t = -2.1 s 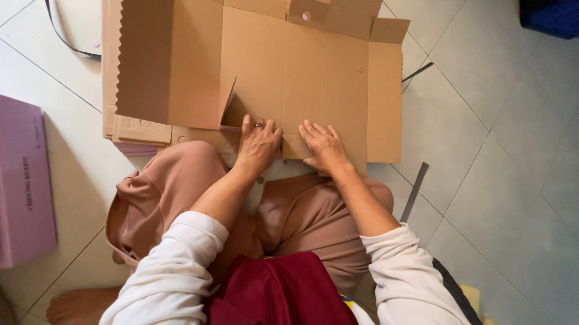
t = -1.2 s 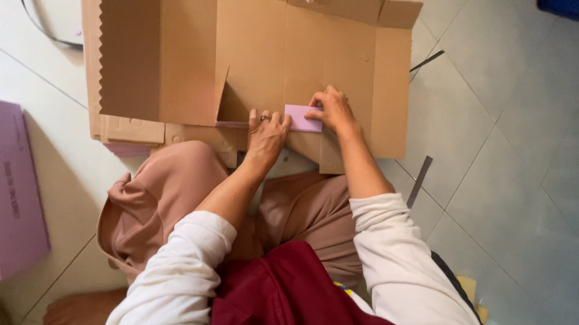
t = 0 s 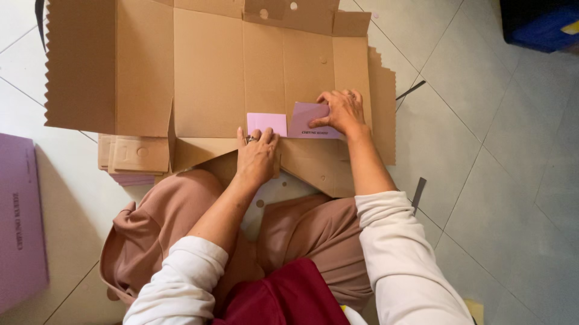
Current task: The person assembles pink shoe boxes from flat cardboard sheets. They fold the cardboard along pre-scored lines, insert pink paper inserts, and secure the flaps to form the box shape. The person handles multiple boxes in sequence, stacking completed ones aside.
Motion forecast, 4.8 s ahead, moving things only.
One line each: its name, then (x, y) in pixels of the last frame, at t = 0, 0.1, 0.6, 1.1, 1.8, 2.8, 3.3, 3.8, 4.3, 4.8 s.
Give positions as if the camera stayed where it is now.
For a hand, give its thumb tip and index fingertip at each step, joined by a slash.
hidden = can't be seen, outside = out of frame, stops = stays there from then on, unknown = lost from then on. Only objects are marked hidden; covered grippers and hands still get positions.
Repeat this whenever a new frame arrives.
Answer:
pink and brown cardboard shoe box: (222, 77) (221, 76) (213, 78) (208, 96) (194, 94) (189, 94) (190, 95) (188, 90) (188, 96) (188, 102)
left hand: (270, 155)/(277, 131) (270, 153)/(277, 131) (281, 166)/(285, 125) (279, 169)/(279, 121) (275, 173)/(276, 167) (274, 172)/(275, 165) (275, 164)/(279, 160) (275, 168)/(282, 163) (277, 171)/(282, 165) (276, 178)/(281, 176)
right hand: (309, 129)/(318, 102) (306, 124)/(321, 85) (285, 152)/(306, 125) (320, 205)/(314, 169) (329, 160)/(349, 140) (334, 145)/(337, 129) (335, 80)/(350, 38) (340, 78)/(329, 51) (339, 145)/(334, 118) (325, 175)/(318, 169)

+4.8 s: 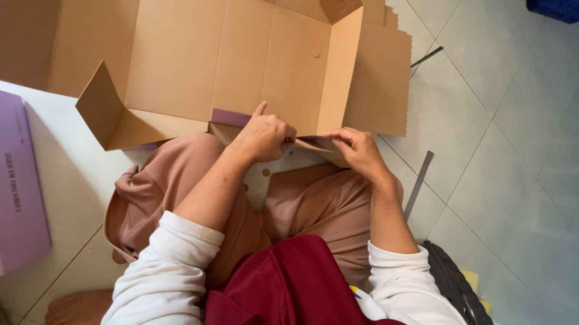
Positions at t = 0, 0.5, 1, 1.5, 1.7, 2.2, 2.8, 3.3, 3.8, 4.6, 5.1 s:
pink and brown cardboard shoe box: (190, 54) (176, 60) (174, 62) (173, 62) (173, 62) (174, 63) (170, 62) (165, 66) (165, 67) (165, 71) (164, 73)
left hand: (284, 143)/(289, 141) (296, 134)/(298, 133) (301, 134)/(301, 132) (300, 138)/(301, 141) (301, 136)/(299, 140) (310, 142)/(300, 134) (308, 139)/(303, 137) (298, 137)/(297, 138) (304, 144)/(296, 139) (294, 148)/(290, 147) (292, 148)/(294, 148)
right hand: (335, 140)/(328, 135) (321, 139)/(321, 136) (320, 134)/(319, 132) (317, 132)/(315, 128) (321, 143)/(320, 147) (313, 147)/(302, 147) (305, 157)/(301, 157) (301, 159)/(300, 159) (296, 164)/(297, 163) (294, 167)/(296, 166) (291, 168)/(294, 167)

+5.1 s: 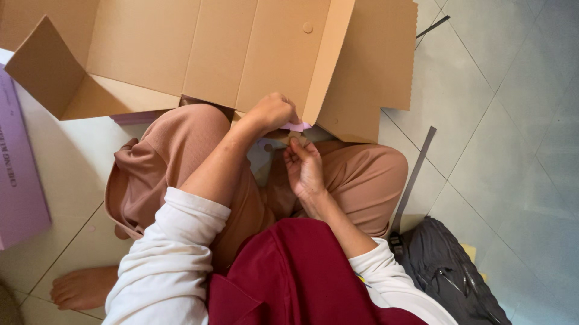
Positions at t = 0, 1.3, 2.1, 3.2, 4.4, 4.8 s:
pink and brown cardboard shoe box: (163, 38) (165, 41) (169, 39) (203, 33) stops
left hand: (297, 118)/(298, 119) (298, 123)/(295, 123) (302, 139)/(306, 131) (291, 143)/(297, 135) (287, 131)/(288, 131) (287, 131)/(288, 134)
right hand: (296, 140)/(298, 139) (296, 141)/(296, 142) (334, 124)/(334, 120) (302, 138)/(299, 129) (297, 138)/(301, 132) (297, 137)/(300, 132)

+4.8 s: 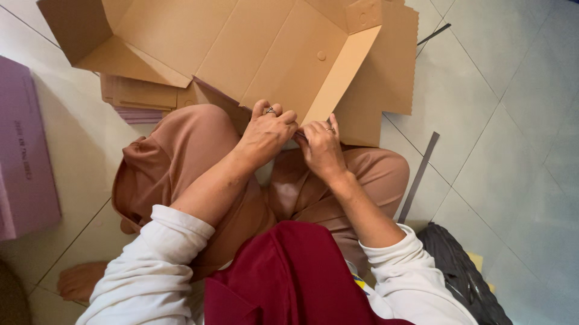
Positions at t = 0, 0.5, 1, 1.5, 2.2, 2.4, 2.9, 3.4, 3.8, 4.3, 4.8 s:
pink and brown cardboard shoe box: (206, 34) (204, 37) (203, 35) (223, 33) (249, 38) (273, 45) (310, 44) (351, 39) (351, 44) (335, 62) (332, 62)
left hand: (287, 131)/(288, 134) (284, 133)/(289, 134) (291, 132)/(293, 133) (231, 95)/(226, 68) (257, 79)/(259, 86) (279, 97)/(279, 98) (295, 132)/(298, 122) (313, 144)/(319, 129) (292, 124)/(275, 80) (313, 141)/(258, 78) (290, 123)/(267, 89)
right hand: (297, 137)/(300, 132) (298, 142)/(302, 139) (298, 140)/(303, 138) (333, 133)/(334, 130) (332, 132)/(331, 126) (322, 134)/(320, 126) (311, 125)/(312, 120) (297, 124)/(301, 113) (306, 110)/(312, 96) (292, 105)/(295, 116) (285, 103)/(282, 101)

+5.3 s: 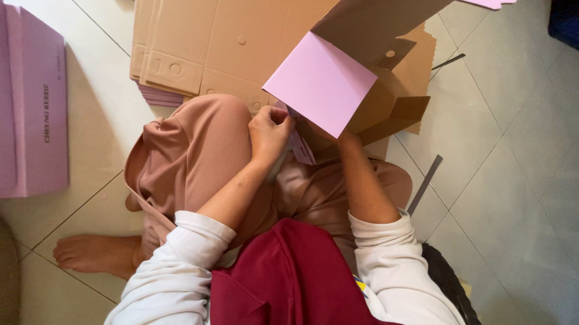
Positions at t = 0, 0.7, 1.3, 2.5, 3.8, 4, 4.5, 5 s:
pink and brown cardboard shoe box: (353, 72) (349, 82) (352, 94) (342, 104) (312, 94) (318, 106) (363, 149) (362, 221)
left hand: (291, 116)/(284, 116) (279, 111)/(274, 117) (280, 117)/(283, 124) (289, 138)/(288, 126) (349, 222)/(376, 184) (358, 212)/(384, 194) (315, 236)/(354, 249) (298, 274)/(314, 272)
right hand: (299, 105)/(298, 101) (295, 111)/(296, 104) (299, 117)/(296, 115) (374, 140)/(384, 127) (387, 192)/(395, 170) (386, 203)/(390, 177) (377, 256)/(397, 246) (340, 278)/(351, 271)

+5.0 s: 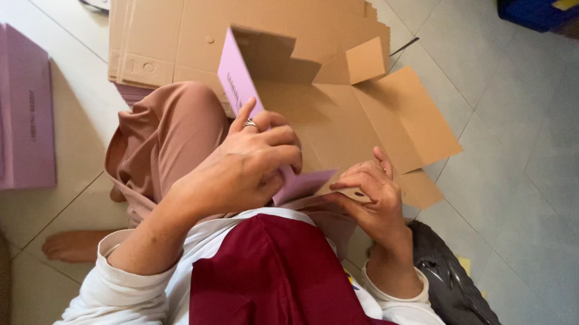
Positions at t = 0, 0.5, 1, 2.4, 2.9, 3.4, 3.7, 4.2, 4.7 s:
pink and brown cardboard shoe box: (335, 117) (324, 113) (334, 100) (318, 84) (318, 83) (325, 84) (320, 81) (319, 80) (315, 80)
left hand: (274, 175)/(290, 169) (290, 196)/(287, 197) (286, 174)/(279, 175) (293, 162)/(285, 160) (284, 159)/(282, 159) stops
right hand: (326, 197)/(334, 183) (306, 198)/(312, 192) (290, 177)/(293, 172) (304, 168)/(297, 168) (300, 171)/(296, 173) (295, 170)/(288, 174) (294, 167)/(289, 173) (297, 163)/(292, 170) (292, 167)/(286, 171)

